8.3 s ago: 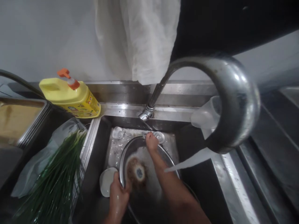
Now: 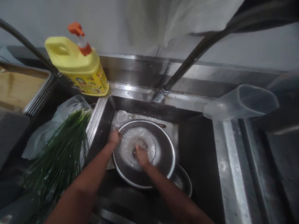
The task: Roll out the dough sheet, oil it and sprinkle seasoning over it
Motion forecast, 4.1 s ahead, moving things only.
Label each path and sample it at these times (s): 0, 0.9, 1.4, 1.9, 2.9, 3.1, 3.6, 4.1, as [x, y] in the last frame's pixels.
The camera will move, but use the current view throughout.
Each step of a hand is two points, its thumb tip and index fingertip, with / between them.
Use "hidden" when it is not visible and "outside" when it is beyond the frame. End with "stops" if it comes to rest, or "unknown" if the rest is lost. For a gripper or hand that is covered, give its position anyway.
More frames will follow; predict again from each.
large steel basin: [144, 154] [136, 145] [138, 147] [134, 150] [134, 152] [133, 151] [133, 153] [134, 156]
steel wool scrubber: [135, 151] [128, 140] [124, 133] [124, 136] [125, 143] [124, 142] [122, 140] [125, 138]
left hand: [122, 134]/[120, 130] [120, 135]/[119, 126] [118, 148]/[118, 136] [114, 151]/[114, 139] [114, 153]/[113, 141] [113, 153]/[112, 140] [113, 155]/[112, 141] [114, 157]/[111, 145]

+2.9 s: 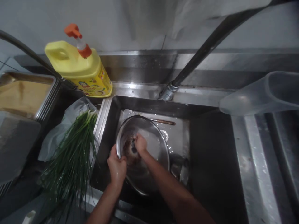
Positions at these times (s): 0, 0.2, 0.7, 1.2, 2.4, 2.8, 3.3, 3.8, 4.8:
large steel basin: [143, 154] [142, 153] [143, 156] [144, 158] [143, 162] [142, 161] [142, 162] [142, 160] [151, 169]
steel wool scrubber: [134, 143] [133, 143] [129, 141] [133, 138] [133, 141] [126, 149] [133, 144] [129, 152] [130, 153]
left hand: [122, 156]/[120, 143] [122, 155]/[120, 142] [122, 157]/[120, 144] [123, 160]/[119, 147] [122, 170]/[122, 170] [118, 166]/[117, 166] [119, 166]/[118, 166] [120, 167]/[119, 166] [122, 141]/[122, 142]
right hand: [134, 141]/[133, 140] [128, 141]/[127, 140] [131, 140]/[130, 138] [133, 137]/[133, 136] [134, 141]/[133, 143] [129, 147]/[128, 147] [132, 146]/[131, 145] [132, 147]/[131, 147] [132, 151]/[131, 150]

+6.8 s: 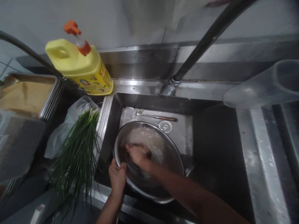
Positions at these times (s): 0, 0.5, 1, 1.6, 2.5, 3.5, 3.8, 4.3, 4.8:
large steel basin: [149, 162] [141, 153] [141, 155] [142, 154] [148, 158] [140, 157] [138, 156] [138, 156] [140, 159]
steel wool scrubber: [128, 151] [127, 142] [127, 145] [126, 148] [132, 146] [131, 142] [132, 140] [124, 149] [128, 142]
left hand: [123, 164]/[123, 165] [119, 161]/[118, 162] [120, 162]/[120, 163] [121, 161]/[120, 162] [121, 159]/[121, 158] [120, 168]/[119, 170] stops

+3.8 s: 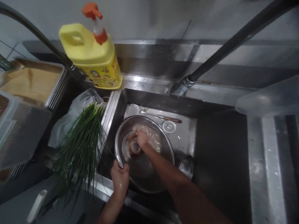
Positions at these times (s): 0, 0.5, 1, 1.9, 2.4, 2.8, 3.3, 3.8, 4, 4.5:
large steel basin: [144, 154] [144, 153] [146, 157] [147, 157] [153, 162] [148, 154] [147, 156] [145, 153] [147, 154] [145, 152]
steel wool scrubber: [136, 137] [128, 145] [132, 139] [136, 137] [135, 146] [134, 142] [132, 137] [126, 148] [133, 137] [125, 146]
left hand: [125, 164]/[125, 165] [124, 164]/[123, 166] [124, 164]/[124, 165] [126, 163]/[126, 163] [126, 137]/[124, 138] [128, 161]/[128, 163] [126, 164]/[126, 165] stops

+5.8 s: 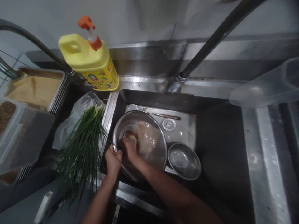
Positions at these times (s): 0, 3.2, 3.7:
steel wool scrubber: hidden [122, 151] [129, 154]
left hand: [121, 152]/[120, 153] [119, 158]/[120, 157] [121, 158]/[121, 155]

